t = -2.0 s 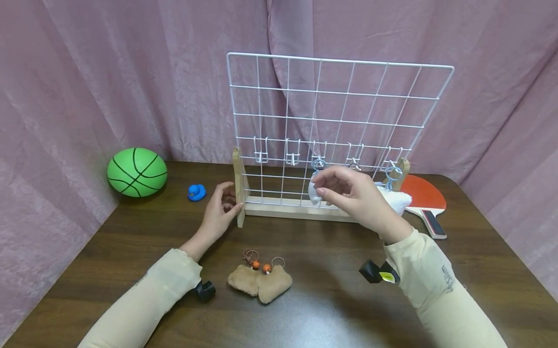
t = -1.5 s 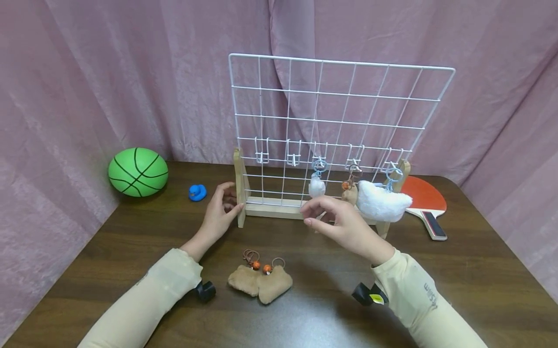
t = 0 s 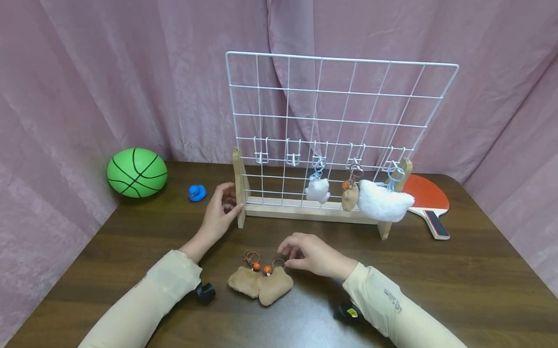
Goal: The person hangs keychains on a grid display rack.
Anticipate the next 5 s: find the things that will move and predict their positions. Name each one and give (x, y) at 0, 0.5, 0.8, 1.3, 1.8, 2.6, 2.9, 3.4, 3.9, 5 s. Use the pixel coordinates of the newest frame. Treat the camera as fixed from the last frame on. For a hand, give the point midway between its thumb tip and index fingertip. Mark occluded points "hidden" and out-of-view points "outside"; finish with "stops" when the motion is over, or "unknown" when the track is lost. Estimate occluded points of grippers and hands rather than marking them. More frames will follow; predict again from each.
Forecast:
brown plush keychain: (275, 285) (275, 285) (275, 285) (275, 285) (275, 286) (277, 286) (279, 284) (289, 270) (297, 251) (294, 214)
right hand: (280, 258) (279, 261) (278, 262) (281, 262) (281, 262) (282, 256) (284, 254) (289, 244) (294, 224) (294, 182)

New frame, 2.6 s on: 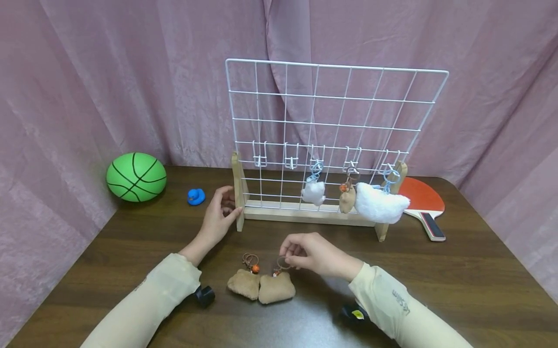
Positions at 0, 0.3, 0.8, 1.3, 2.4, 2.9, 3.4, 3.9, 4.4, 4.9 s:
brown plush keychain: (276, 287) (278, 286) (288, 272) (295, 253) (292, 216) (290, 197) (289, 194) stops
right hand: (281, 258) (283, 256) (288, 245) (293, 226) (292, 185) (293, 165) stops

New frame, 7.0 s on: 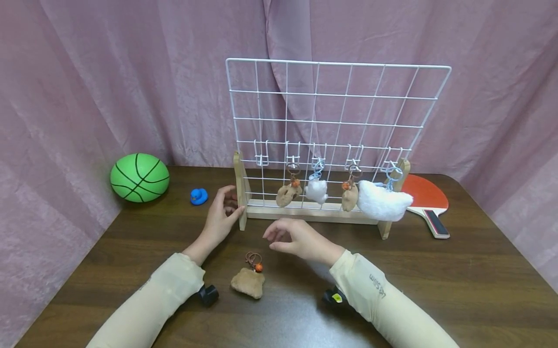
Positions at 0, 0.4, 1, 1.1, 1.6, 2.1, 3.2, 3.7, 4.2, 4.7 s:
brown plush keychain: (248, 282) (248, 282) (248, 282) (248, 282) (248, 282) (248, 282) (248, 282) (249, 283) (253, 277) (269, 260)
right hand: (264, 241) (259, 248) (254, 254) (254, 255) (254, 258) (254, 259) (255, 255) (255, 252) (257, 245) (259, 234)

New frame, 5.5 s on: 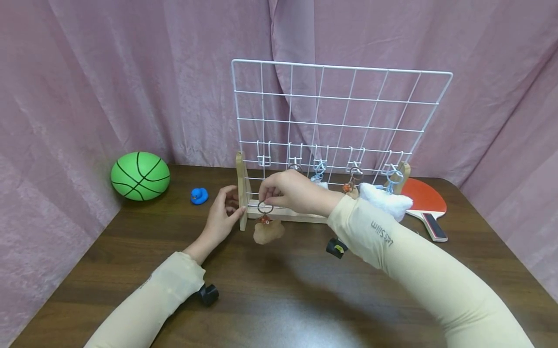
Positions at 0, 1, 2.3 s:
brown plush keychain: (269, 231) (266, 199) (263, 193)
right hand: (261, 202) (259, 168) (261, 163)

